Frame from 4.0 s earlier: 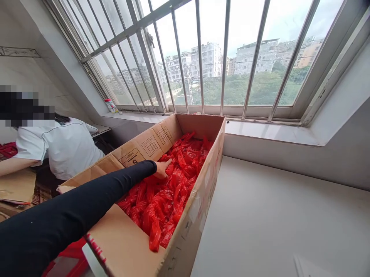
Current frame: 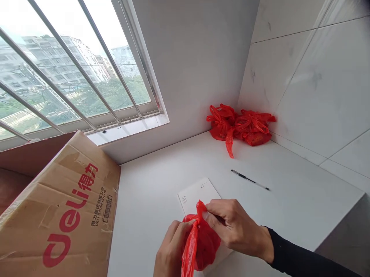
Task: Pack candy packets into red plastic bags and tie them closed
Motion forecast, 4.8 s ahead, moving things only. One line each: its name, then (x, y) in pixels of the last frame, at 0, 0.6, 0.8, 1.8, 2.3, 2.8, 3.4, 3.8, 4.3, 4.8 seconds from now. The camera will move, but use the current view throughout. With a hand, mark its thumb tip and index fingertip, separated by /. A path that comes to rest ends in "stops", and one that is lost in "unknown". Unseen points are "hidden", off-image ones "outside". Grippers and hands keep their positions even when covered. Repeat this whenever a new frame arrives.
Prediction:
red plastic bag of candy: (200, 240) (191, 243) (190, 245) (181, 240) (184, 240) (182, 223) (186, 218) (186, 223) (185, 227) (187, 236)
right hand: (204, 214)/(219, 226) (211, 207)/(192, 201) (203, 216)/(191, 216) (215, 197)/(218, 205) (212, 198)/(215, 205) (236, 208)/(237, 198) (208, 248)/(196, 256) (202, 220)/(189, 205) (196, 226)/(188, 216) (212, 231)/(214, 241)

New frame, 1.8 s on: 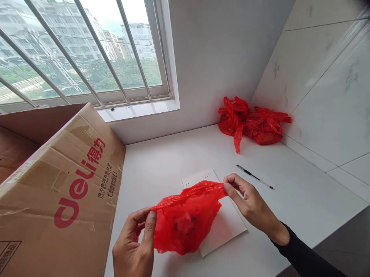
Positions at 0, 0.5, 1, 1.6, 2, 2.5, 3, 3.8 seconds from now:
red plastic bag of candy: (186, 219) (190, 219) (189, 203) (191, 200) (191, 205) (189, 209) (192, 217) (195, 225)
left hand: (159, 211)/(156, 210) (167, 204)/(165, 203) (160, 208)/(164, 199) (190, 213)/(169, 196) (169, 215)/(167, 203) (179, 212)/(168, 216) (169, 215)/(167, 209) (179, 226)/(172, 211)
right hand: (223, 184)/(224, 193) (222, 184)/(222, 192) (250, 195)/(257, 184) (210, 230)/(198, 235) (207, 204)/(195, 189) (200, 210)/(191, 199) (215, 216)/(217, 224) (196, 211)/(201, 220)

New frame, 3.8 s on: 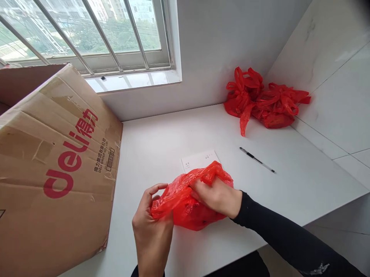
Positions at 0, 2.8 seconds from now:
red plastic bag of candy: (191, 202) (207, 211)
left hand: (175, 203)/(167, 188) (187, 206)/(190, 192)
right hand: (193, 189)/(197, 198) (218, 215)/(216, 207)

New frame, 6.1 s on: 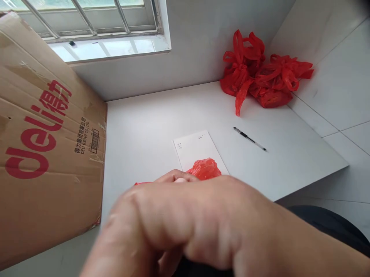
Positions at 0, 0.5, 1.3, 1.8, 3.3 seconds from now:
red plastic bag of candy: hidden (192, 197) (192, 196) (186, 181) (189, 179)

